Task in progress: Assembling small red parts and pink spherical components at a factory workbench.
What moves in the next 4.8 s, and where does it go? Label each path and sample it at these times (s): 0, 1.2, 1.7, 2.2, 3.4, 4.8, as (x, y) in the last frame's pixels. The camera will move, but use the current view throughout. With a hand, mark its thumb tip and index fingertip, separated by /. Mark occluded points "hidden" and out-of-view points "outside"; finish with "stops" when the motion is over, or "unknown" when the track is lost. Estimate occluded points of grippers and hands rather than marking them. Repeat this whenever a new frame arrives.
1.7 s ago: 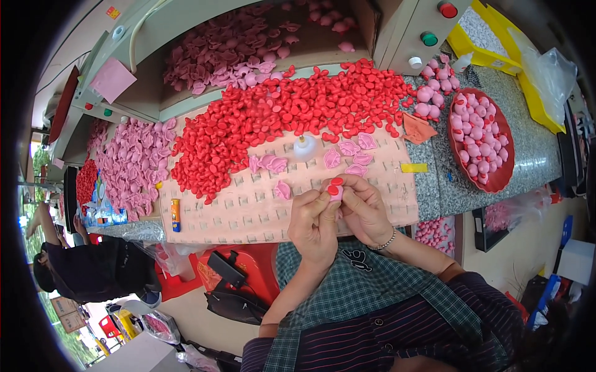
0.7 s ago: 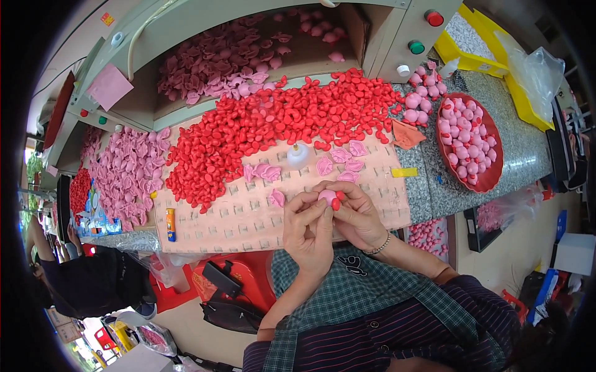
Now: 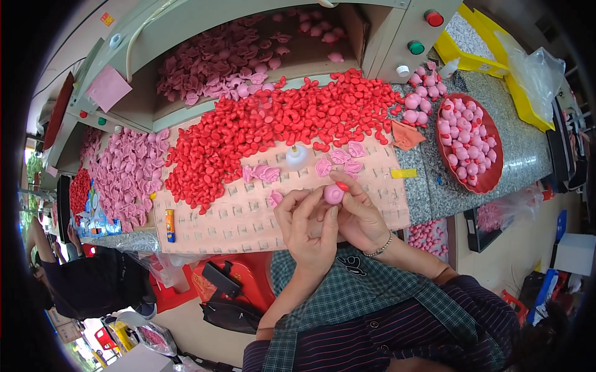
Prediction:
pink round toy with red feet: (334, 193) (333, 198) (334, 200) (337, 203) (330, 203) (327, 207)
left hand: (331, 209)/(318, 190) (335, 208)/(323, 194) (332, 210)/(324, 196) (333, 215)/(326, 201) (321, 212)/(320, 197) (315, 213)/(313, 207)
right hand: (349, 196)/(333, 179) (349, 197)/(332, 182) (349, 202)/(336, 184) (342, 213)/(337, 192) (332, 214)/(328, 187) (331, 220)/(327, 194)

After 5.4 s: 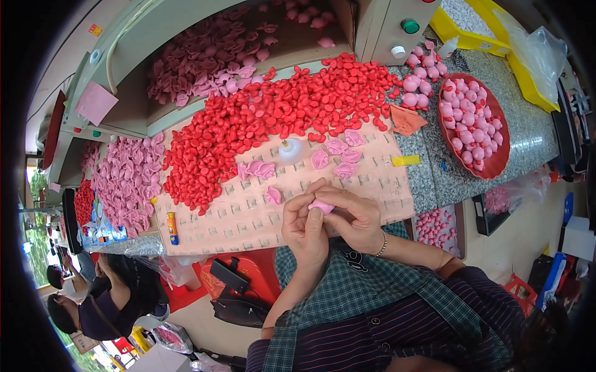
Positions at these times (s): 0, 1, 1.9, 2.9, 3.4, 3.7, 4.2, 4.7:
pink round toy with red feet: (321, 206) (322, 207) (321, 210) (319, 212) (414, 160) (475, 117) hidden hidden
pink plastic half shell: (345, 170) (345, 170) (345, 170) (345, 170) (345, 170) (345, 170) (373, 189) (406, 170)
left hand: (317, 210)/(311, 195) (317, 213)/(312, 200) (324, 216)/(311, 204) (320, 217)/(309, 205) (328, 201)/(316, 186) (351, 181)/(339, 163) (370, 197)/(371, 189) (380, 132)/(385, 120)
right hand: (324, 215)/(319, 194) (325, 216)/(318, 195) (323, 216)/(318, 201) (321, 219)/(315, 202) (407, 169)/(417, 151) (475, 124)/(482, 106) (376, 188)/(367, 172) (410, 174)/(407, 162)

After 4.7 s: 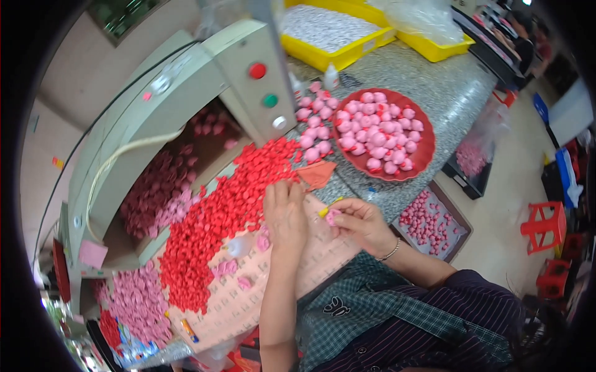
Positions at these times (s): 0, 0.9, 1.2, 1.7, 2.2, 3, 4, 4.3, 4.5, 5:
pink plastic half shell: (332, 217) (295, 257) (286, 264) (289, 265) (287, 273) (289, 256) (284, 264) (287, 277) stops
small red plastic feet piece: hidden (284, 265) (277, 270) (279, 272) (276, 272) (283, 264) (277, 269) (280, 284) (283, 282) hidden
left hand: (300, 197)/(299, 185) (283, 266)/(272, 263) (273, 275)/(270, 264) (279, 277)/(266, 268) (279, 276)/(272, 264) (293, 268)/(276, 256) (263, 276)/(264, 259) (265, 275)/(286, 269) (272, 275)/(287, 270) (277, 276)/(286, 270)
right hand: (338, 218)/(331, 209) (301, 257)/(292, 251) (294, 261)/(285, 257) (292, 266)/(284, 260) (292, 271)/(281, 262) (294, 257)/(287, 257) (285, 270)/(278, 262) (290, 278)/(280, 275) (291, 279)/(277, 272) (294, 287)/(276, 272)

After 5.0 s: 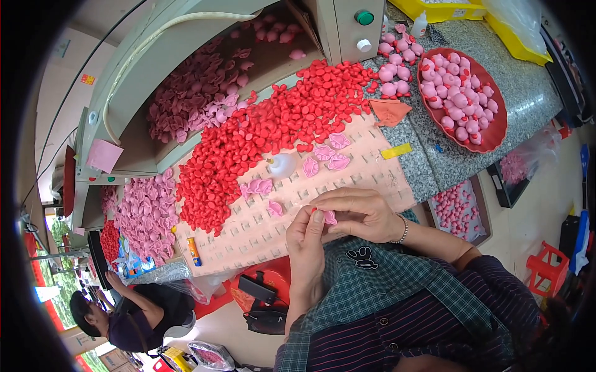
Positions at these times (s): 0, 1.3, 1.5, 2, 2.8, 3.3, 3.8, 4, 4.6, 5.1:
pink plastic half shell: (329, 217) (332, 234) (338, 225) (355, 181) (339, 176) (341, 175) (339, 173) (337, 173) (335, 173) (332, 177)
small red plastic feet piece: hidden hidden (342, 237) (356, 190) (339, 187) (342, 186) (341, 184) (340, 184) (338, 184) (335, 187)
white glue bottle with yellow nozzle: (281, 166) (281, 166) (281, 166) (281, 166) (274, 185) (287, 209) (284, 198) (282, 201) (285, 212) (289, 210)
left hand: (317, 210)/(327, 206) (320, 236)/(338, 228) (326, 228)/(345, 220) (300, 213)/(282, 201) (291, 182)/(266, 171) (285, 215)/(285, 195) (274, 201)/(277, 181) (275, 207)/(273, 187) (281, 211)/(272, 201) (288, 206)/(276, 198)
right hand: (332, 227)/(319, 205) (340, 244)/(322, 219) (347, 238)/(329, 213) (376, 178)/(348, 164) (355, 174)/(329, 164) (356, 173)/(329, 164) (352, 174)/(328, 163) (354, 170)/(325, 163) (351, 170)/(325, 162) (348, 173)/(321, 167)

